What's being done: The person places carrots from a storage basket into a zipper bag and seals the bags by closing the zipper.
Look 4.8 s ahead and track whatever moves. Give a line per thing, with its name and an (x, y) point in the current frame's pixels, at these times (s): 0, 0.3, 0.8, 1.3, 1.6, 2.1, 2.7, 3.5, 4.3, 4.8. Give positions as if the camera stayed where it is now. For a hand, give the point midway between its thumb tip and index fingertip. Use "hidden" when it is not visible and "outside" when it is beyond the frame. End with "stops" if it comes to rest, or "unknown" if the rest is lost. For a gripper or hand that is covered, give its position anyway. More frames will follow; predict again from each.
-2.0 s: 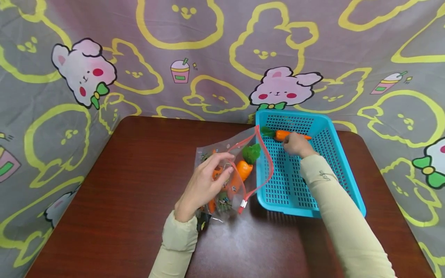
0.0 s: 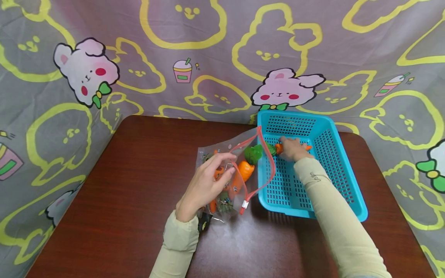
orange carrot with green leaves: (290, 148) (290, 148) (290, 148) (290, 146) (289, 143) (290, 137) (291, 134) (293, 130) (294, 128) (286, 133)
left hand: (235, 166) (235, 166) (235, 169) (233, 168) (233, 167) (229, 165) (223, 160) (226, 161) (230, 162) (232, 162)
right hand: (280, 146) (278, 149) (278, 149) (279, 147) (279, 143) (282, 137) (287, 126) (301, 109) (305, 106) (297, 111)

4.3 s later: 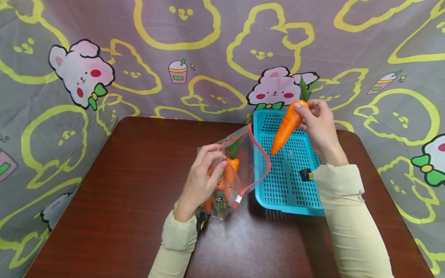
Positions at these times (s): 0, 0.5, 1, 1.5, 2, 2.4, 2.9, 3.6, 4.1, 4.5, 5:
clear zipper bag with red seal and cartoon prints: (231, 171) (232, 172) (231, 172) (231, 172) (231, 172) (231, 172) (230, 171) (216, 177) (208, 183) (206, 186) (207, 181)
orange carrot with green leaves: (288, 126) (281, 131) (265, 145) (256, 154) (251, 161) (245, 175) (242, 174) hidden hidden hidden hidden
left hand: (226, 161) (227, 161) (226, 161) (226, 160) (226, 160) (225, 160) (224, 160) (214, 161) (218, 168) (219, 167) (214, 149)
right hand: (299, 104) (291, 110) (273, 123) (265, 132) (260, 141) (258, 146) (264, 154) (237, 151) (223, 166) (226, 169) (234, 160)

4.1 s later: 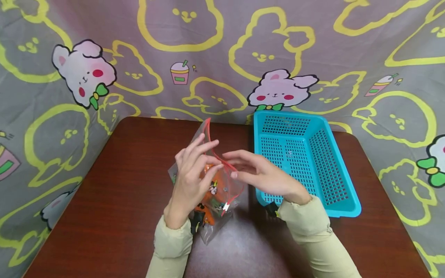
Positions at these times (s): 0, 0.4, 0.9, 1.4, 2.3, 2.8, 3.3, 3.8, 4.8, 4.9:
clear zipper bag with red seal and cartoon prints: (211, 182) (209, 185) (210, 180) (202, 175) (200, 168) (202, 164) (194, 163) stops
left hand: (220, 167) (221, 166) (216, 149) (200, 138) (166, 131) (181, 122) (229, 127) (241, 131) stops
right hand: (225, 166) (229, 168) (236, 159) (244, 155) (249, 145) (246, 135) (240, 135) stops

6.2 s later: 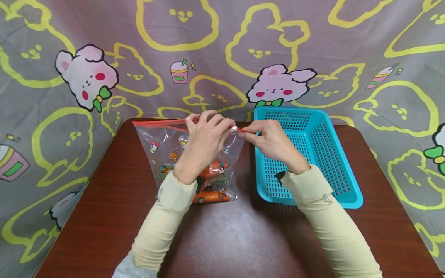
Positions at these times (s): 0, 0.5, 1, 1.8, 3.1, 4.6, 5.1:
clear zipper bag with red seal and cartoon prints: (193, 159) (194, 160) (194, 160) (198, 160) (201, 161) stops
left hand: (233, 128) (227, 127) (221, 125) (211, 124) (186, 123) (175, 123) (169, 124)
right hand: (238, 135) (238, 135) (239, 134) (243, 133) (247, 131) stops

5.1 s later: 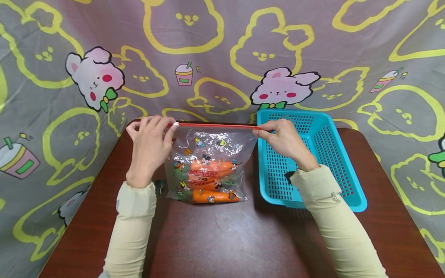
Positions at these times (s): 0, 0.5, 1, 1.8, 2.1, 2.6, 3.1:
clear zipper bag with red seal and cartoon prints: (206, 162) (206, 162) (206, 162) (202, 162) (195, 163) stops
left hand: (174, 125) (167, 124) (160, 124) (154, 135) (148, 139) (161, 151) (169, 163)
right hand: (254, 132) (254, 132) (254, 133) (248, 134) (239, 135) (236, 147) (228, 174)

